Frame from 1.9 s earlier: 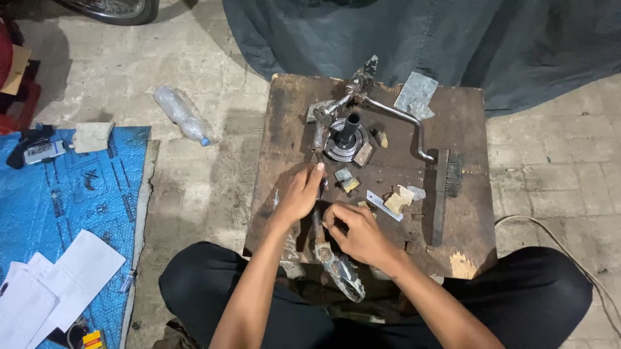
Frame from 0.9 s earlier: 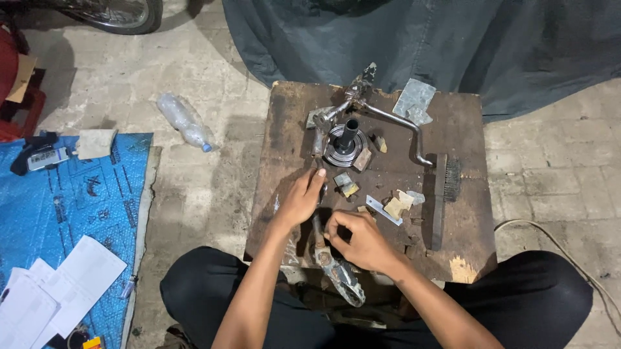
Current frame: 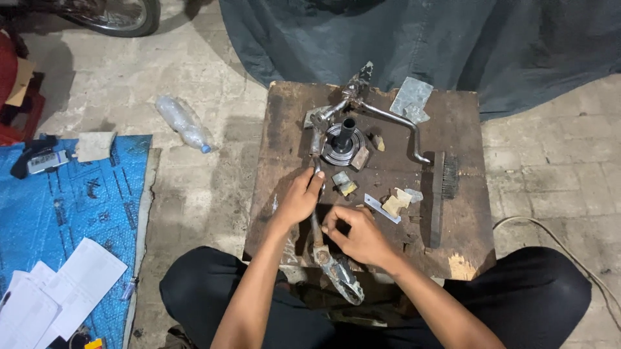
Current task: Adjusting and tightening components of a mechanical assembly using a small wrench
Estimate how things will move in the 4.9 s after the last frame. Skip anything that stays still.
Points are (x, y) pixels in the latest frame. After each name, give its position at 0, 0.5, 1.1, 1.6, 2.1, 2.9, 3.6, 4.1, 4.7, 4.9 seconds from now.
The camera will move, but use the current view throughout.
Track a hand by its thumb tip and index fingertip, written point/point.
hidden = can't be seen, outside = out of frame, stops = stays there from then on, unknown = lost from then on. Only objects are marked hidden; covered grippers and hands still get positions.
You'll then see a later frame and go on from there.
left hand: (327, 169)/(317, 169) (316, 158)/(304, 173) (314, 156)/(318, 166) (311, 163)/(317, 195) (313, 162)/(317, 180) (320, 180)/(310, 206) (327, 211)/(323, 195) (323, 209)/(321, 197) (323, 209)/(318, 185) (320, 206)/(321, 190)
right hand: (330, 231)/(332, 232) (328, 226)/(331, 225) (329, 237)/(330, 233) (336, 226)/(330, 215) (338, 233)/(321, 200) (347, 226)/(335, 207) (353, 215)/(349, 205) (375, 199)/(373, 189) (385, 189)/(380, 179) (382, 197)/(375, 190)

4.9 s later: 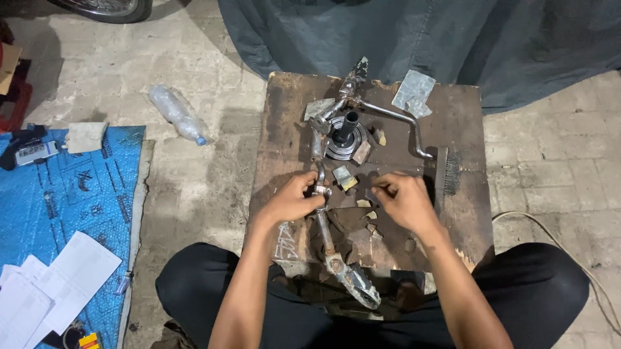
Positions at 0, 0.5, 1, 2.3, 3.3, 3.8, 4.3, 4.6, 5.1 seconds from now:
metal motorcycle footrest bar with bent lever: (319, 166) (319, 167) (321, 167) (325, 172) (329, 174) (332, 171) (335, 170) (334, 169) (334, 162)
left hand: (317, 202)/(318, 185) (319, 208)/(317, 181) (320, 217)/(319, 180) (325, 145)/(322, 122) (321, 141)/(317, 123) (323, 141)/(315, 124) (321, 139)/(315, 123) (322, 141)/(316, 120) (346, 198)/(350, 175)
right hand: (379, 193)/(372, 185) (366, 202)/(364, 188) (354, 203)/(356, 198) (342, 208)/(338, 210) (353, 204)/(353, 206) (360, 200)/(359, 202) (362, 196)/(361, 196) (359, 194)/(357, 193) (363, 198)/(361, 191)

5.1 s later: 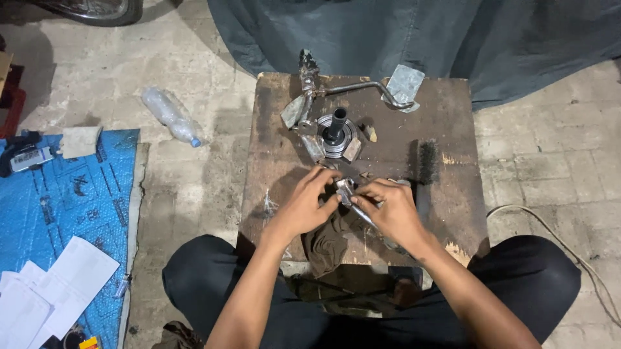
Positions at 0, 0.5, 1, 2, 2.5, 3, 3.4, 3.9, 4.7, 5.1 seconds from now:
right hand: (357, 198)/(354, 192) (354, 199)/(352, 199) (358, 206)/(366, 215) (357, 198)/(355, 198) (361, 201)/(361, 202) (356, 198)/(354, 196) (354, 199)/(354, 197) (359, 207)/(356, 206) (357, 204)/(352, 204) (363, 225)/(352, 202)

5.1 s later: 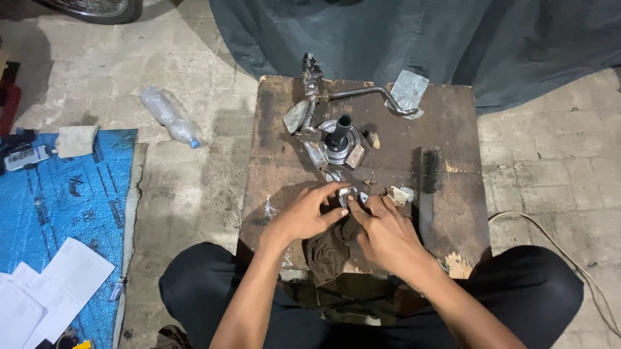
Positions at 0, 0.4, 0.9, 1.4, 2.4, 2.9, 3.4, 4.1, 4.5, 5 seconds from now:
right hand: (366, 232)/(355, 208) (363, 234)/(356, 206) (364, 235)/(356, 212) (362, 237)/(356, 207) (356, 241)/(354, 210) (339, 231)/(349, 198) (339, 241)/(354, 205) (352, 240)/(354, 207) (350, 239)/(353, 208) (335, 232)/(348, 196)

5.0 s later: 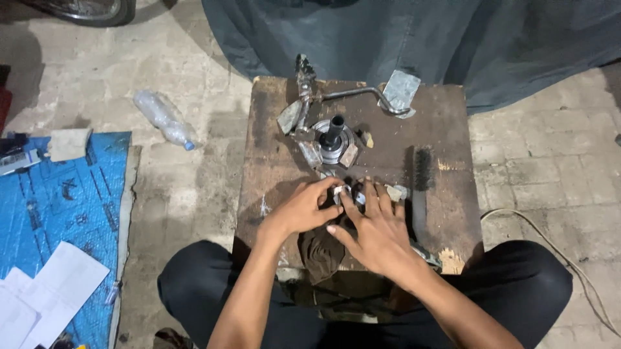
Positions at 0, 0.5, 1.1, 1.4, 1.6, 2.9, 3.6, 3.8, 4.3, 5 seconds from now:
right hand: (333, 229)/(346, 194) (330, 231)/(347, 193) (328, 238)/(352, 201) (332, 244)/(355, 206) (333, 231)/(347, 196) (334, 233)/(349, 196) (335, 227)/(344, 194) (338, 235)/(351, 197) (328, 235)/(342, 193) (333, 240)/(343, 199)

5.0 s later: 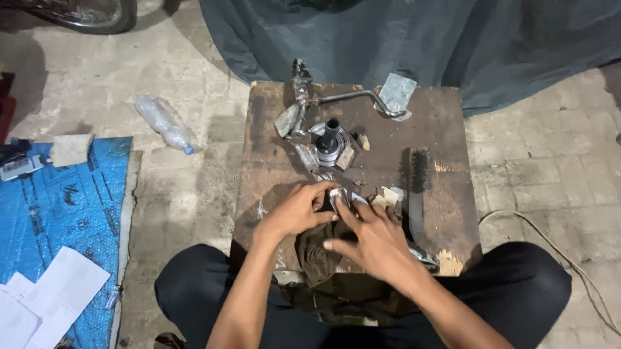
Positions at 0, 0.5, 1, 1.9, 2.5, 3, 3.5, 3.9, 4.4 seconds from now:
right hand: (329, 244)/(339, 203) (325, 248)/(334, 203) (335, 271)/(341, 207) (335, 253)/(339, 198) (347, 263)/(339, 214) (342, 252)/(341, 204) (332, 244)/(332, 197) (340, 247)/(333, 203) (342, 255)/(335, 207)

